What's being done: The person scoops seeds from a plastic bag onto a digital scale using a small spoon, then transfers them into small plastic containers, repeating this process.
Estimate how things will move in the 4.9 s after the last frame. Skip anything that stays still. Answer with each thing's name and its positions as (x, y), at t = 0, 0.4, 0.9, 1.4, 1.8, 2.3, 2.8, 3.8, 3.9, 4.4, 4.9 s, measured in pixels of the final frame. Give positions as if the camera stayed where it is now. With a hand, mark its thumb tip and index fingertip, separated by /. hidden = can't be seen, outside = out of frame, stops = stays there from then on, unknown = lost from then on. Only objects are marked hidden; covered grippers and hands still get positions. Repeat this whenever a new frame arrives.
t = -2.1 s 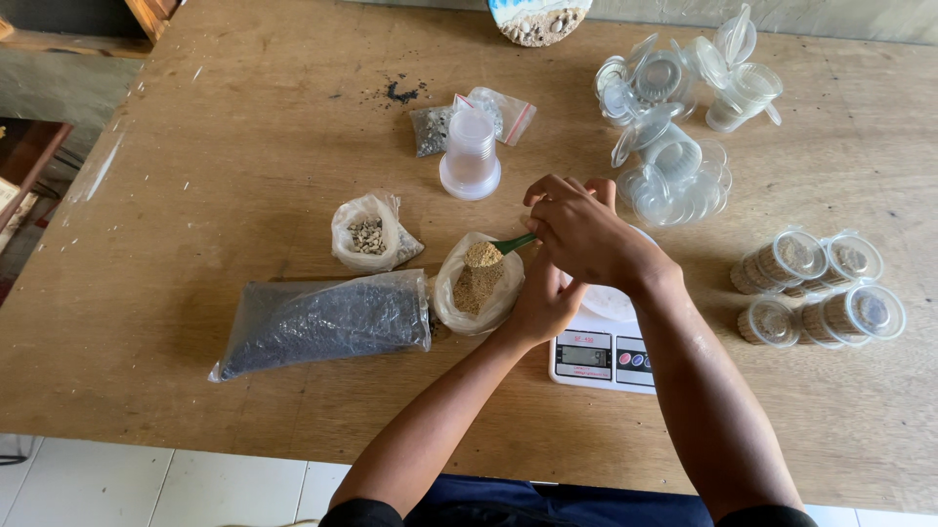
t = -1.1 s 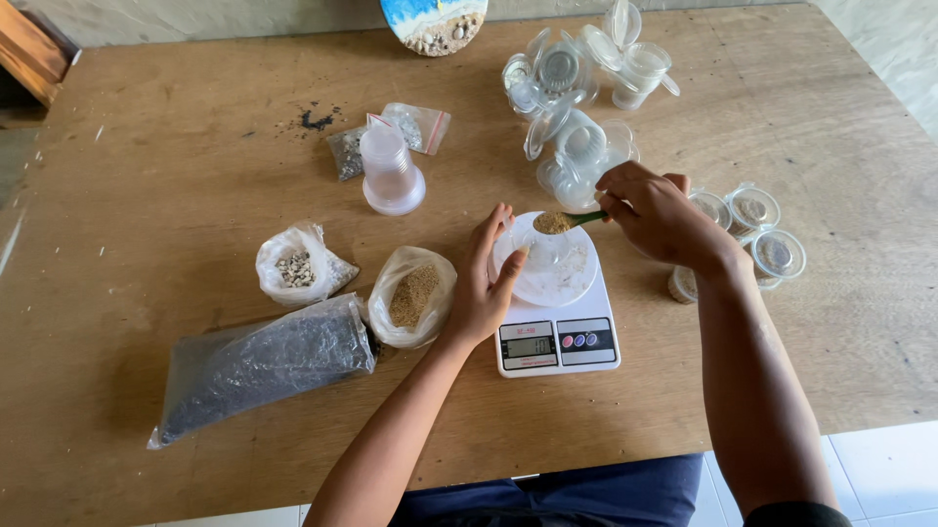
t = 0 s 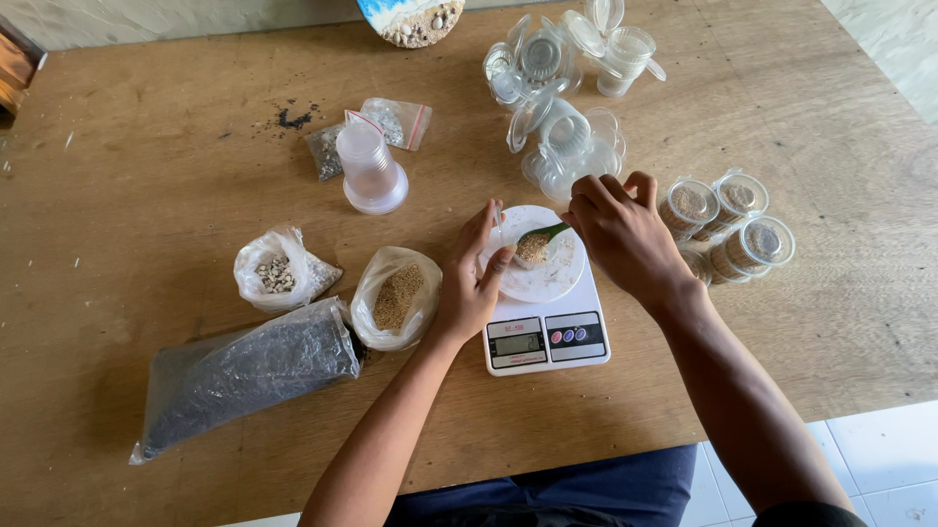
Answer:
small green spoon: (551, 233) (552, 223) (557, 228) (559, 231) (560, 231) (563, 232) (559, 233) (560, 232) (561, 230) (566, 225) (604, 198)
left hand: (512, 251)/(494, 199) (512, 251)/(491, 199) (511, 253)/(484, 197) (538, 261)/(490, 196) (523, 249)/(512, 221) (474, 241)/(446, 208) (492, 235)/(471, 203) (527, 244)/(504, 202) (527, 245)/(504, 203) (519, 240)/(499, 196) (408, 245)/(395, 234)
right hand: (575, 214)/(585, 217) (566, 209)/(579, 220) (574, 210)/(587, 224) (573, 218)/(585, 228) (574, 217)/(588, 231) (580, 220)/(592, 233) (576, 218)/(588, 232) (574, 217)/(588, 232) (578, 218)/(588, 230) (593, 212)/(602, 219) (642, 200)/(637, 207)

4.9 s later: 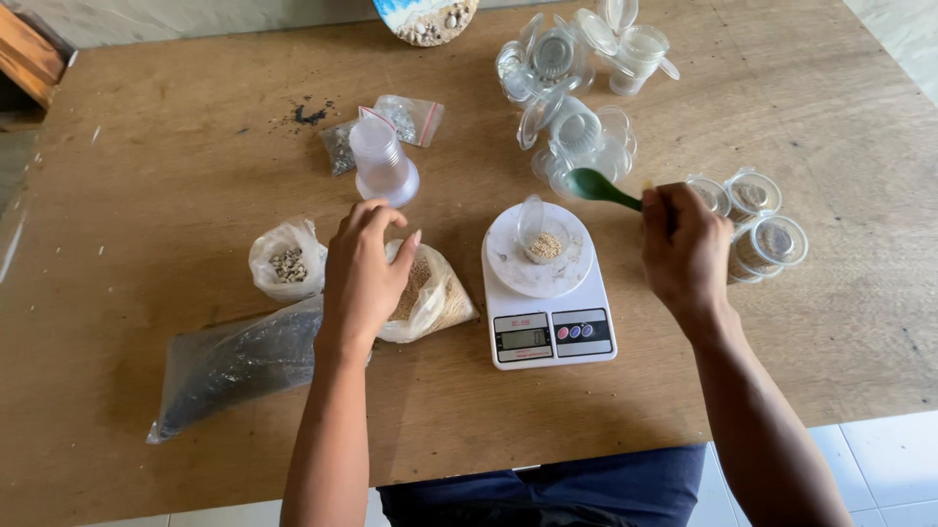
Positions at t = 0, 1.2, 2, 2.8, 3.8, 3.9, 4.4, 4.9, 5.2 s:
small green spoon: (613, 193) (422, 285) (436, 276) (432, 266) (427, 282) (428, 286) (429, 289) (429, 285) (431, 282)
plastic bag of tan seeds: (424, 296) (386, 291) (385, 286) (383, 294) stops
left hand: (417, 237)/(404, 226) (443, 319)/(428, 313) (459, 314)/(432, 303) (378, 278)/(368, 268) (404, 339)/(386, 249) (409, 351)/(387, 250) (408, 352)/(387, 249) (422, 345)/(393, 251) (419, 350)/(395, 254)
right hand: (651, 196)/(646, 203) (433, 275)/(436, 279) (453, 270)/(453, 279) (450, 272)/(457, 278) (442, 278)/(453, 288) (441, 280)/(451, 290) (432, 277)/(446, 285) (440, 272)/(455, 282) (443, 269)/(457, 280)

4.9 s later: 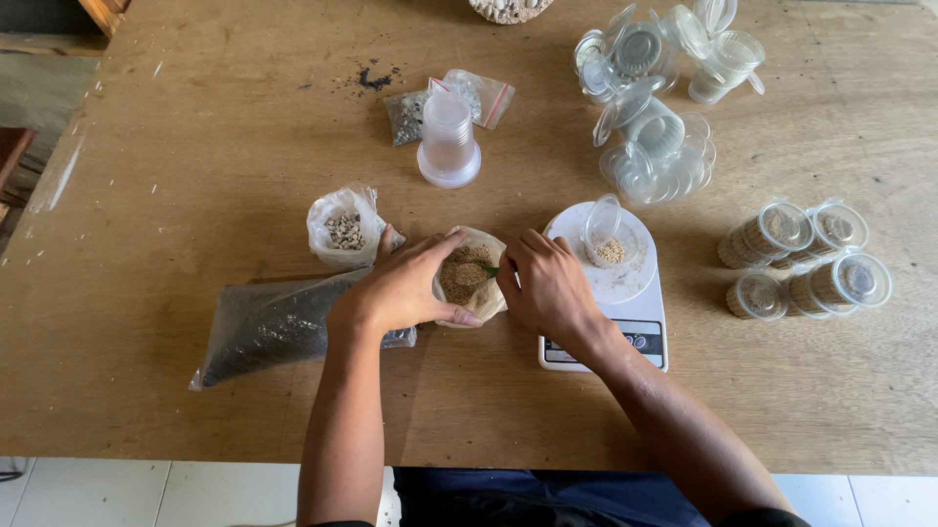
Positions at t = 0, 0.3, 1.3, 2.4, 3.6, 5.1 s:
small green spoon: (488, 271) (491, 268) (504, 253) (678, 214) (639, 238) (682, 241)
left hand: (484, 333)/(461, 231) (479, 336)/(462, 235) (496, 326)/(467, 226) (604, 302)/(635, 253) (548, 272)/(570, 238) (508, 246)/(527, 210)
right hand: (502, 259)/(514, 272) (506, 258)/(517, 271) (527, 245)/(530, 255) (717, 209)/(711, 226) (657, 231)/(666, 242) (710, 236)/(711, 247)

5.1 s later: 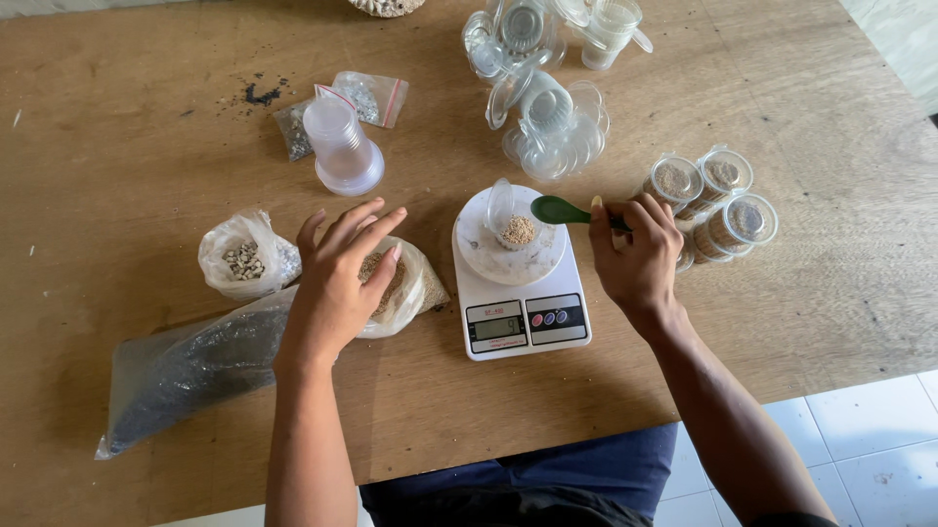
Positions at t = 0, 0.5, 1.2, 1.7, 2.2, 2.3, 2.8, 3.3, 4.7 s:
small green spoon: (575, 214) (583, 216) (423, 276) (400, 272) (399, 259) (401, 258) (391, 266) (388, 277) (400, 262)
plastic bag of tan seeds: (400, 288) (400, 288) (400, 288) (382, 288) (381, 285) (380, 287) (373, 282) stops
left hand: (398, 250)/(407, 211) (377, 252)/(391, 228) (360, 370)/(355, 219) (364, 357)/(356, 220) (333, 317)/(353, 226) (367, 353)/(353, 233) (382, 333)/(340, 235) (380, 311)/(345, 238) (387, 345)/(346, 239)
right hand: (598, 204)/(602, 215) (611, 210)/(610, 222) (442, 259)/(448, 268) (410, 260)/(422, 268) (411, 250)/(422, 255) (411, 249)/(421, 254) (398, 255)/(412, 260) (397, 267)/(409, 270) (409, 239)/(425, 252)

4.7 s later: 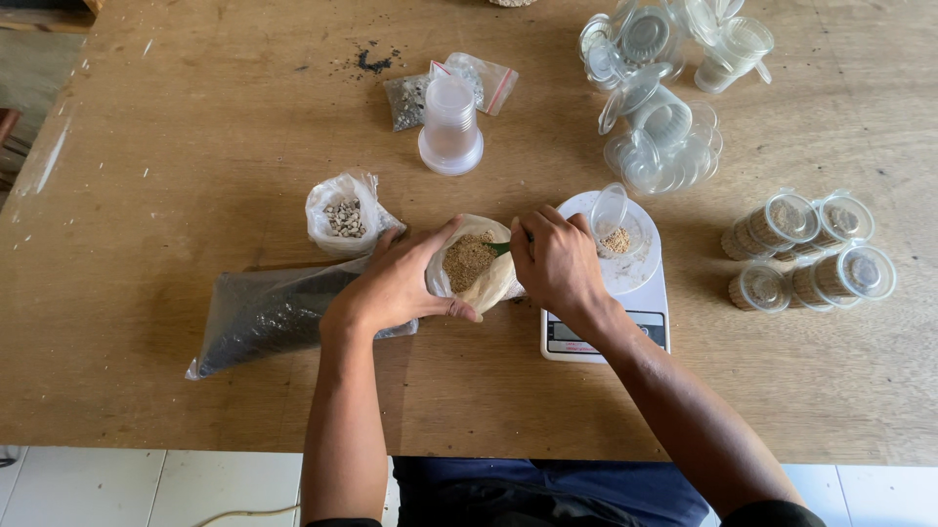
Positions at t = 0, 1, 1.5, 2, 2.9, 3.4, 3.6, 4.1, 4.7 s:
small green spoon: (498, 247) (499, 246) (509, 237) (586, 200) (688, 209) (644, 230) (642, 233) (646, 229) (655, 220)
left hand: (490, 326)/(456, 215) (485, 327)/(450, 217) (494, 316)/(459, 210) (505, 303)/(467, 209) (522, 282)/(488, 198) (472, 217)/(464, 189) (456, 212)/(460, 191) stops
right hand: (514, 227)/(523, 242) (516, 225)/(526, 242) (534, 215)/(545, 236) (621, 176)/(631, 208) (723, 194)/(719, 218) (672, 215)/(675, 236) (665, 215)/(666, 236) (662, 212)/(669, 229) (670, 200)/(682, 221)

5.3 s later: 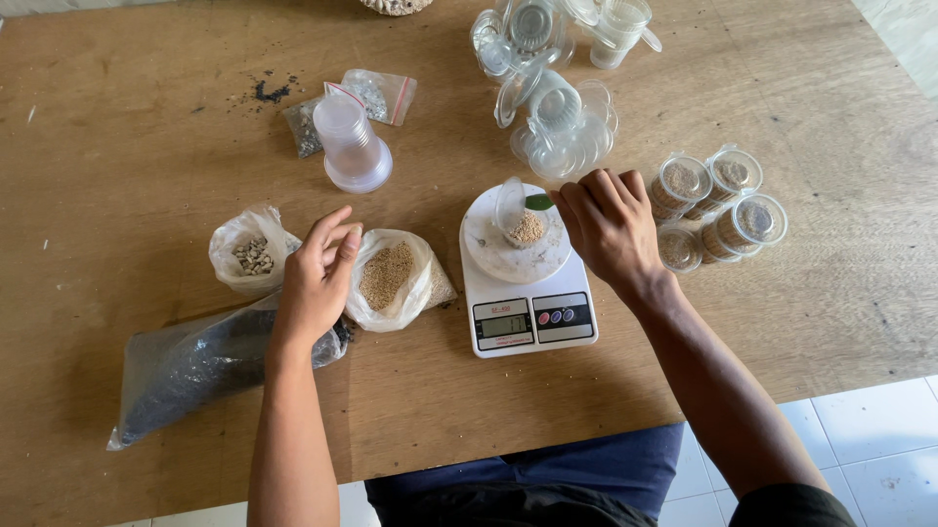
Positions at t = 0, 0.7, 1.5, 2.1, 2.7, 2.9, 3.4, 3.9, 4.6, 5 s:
small green spoon: (545, 201) (570, 189) (397, 268) (377, 254) (384, 272) (389, 274) (401, 262) (404, 258) (406, 252) (405, 248)
left hand: (355, 234)/(350, 209) (358, 236)/(349, 210) (348, 268)/(344, 211) (336, 261)/(334, 210) (334, 262)/(337, 214) (336, 260)/(338, 213) (331, 241)/(341, 211) stops
right hand: (557, 190)/(570, 204) (596, 172)/(601, 184) (408, 252)/(421, 259) (384, 243)/(404, 250) (385, 257)/(398, 258) (387, 252)/(403, 259) (405, 235)/(416, 245) (408, 228)/(421, 240) (411, 226)/(427, 236) (410, 221)/(425, 232)

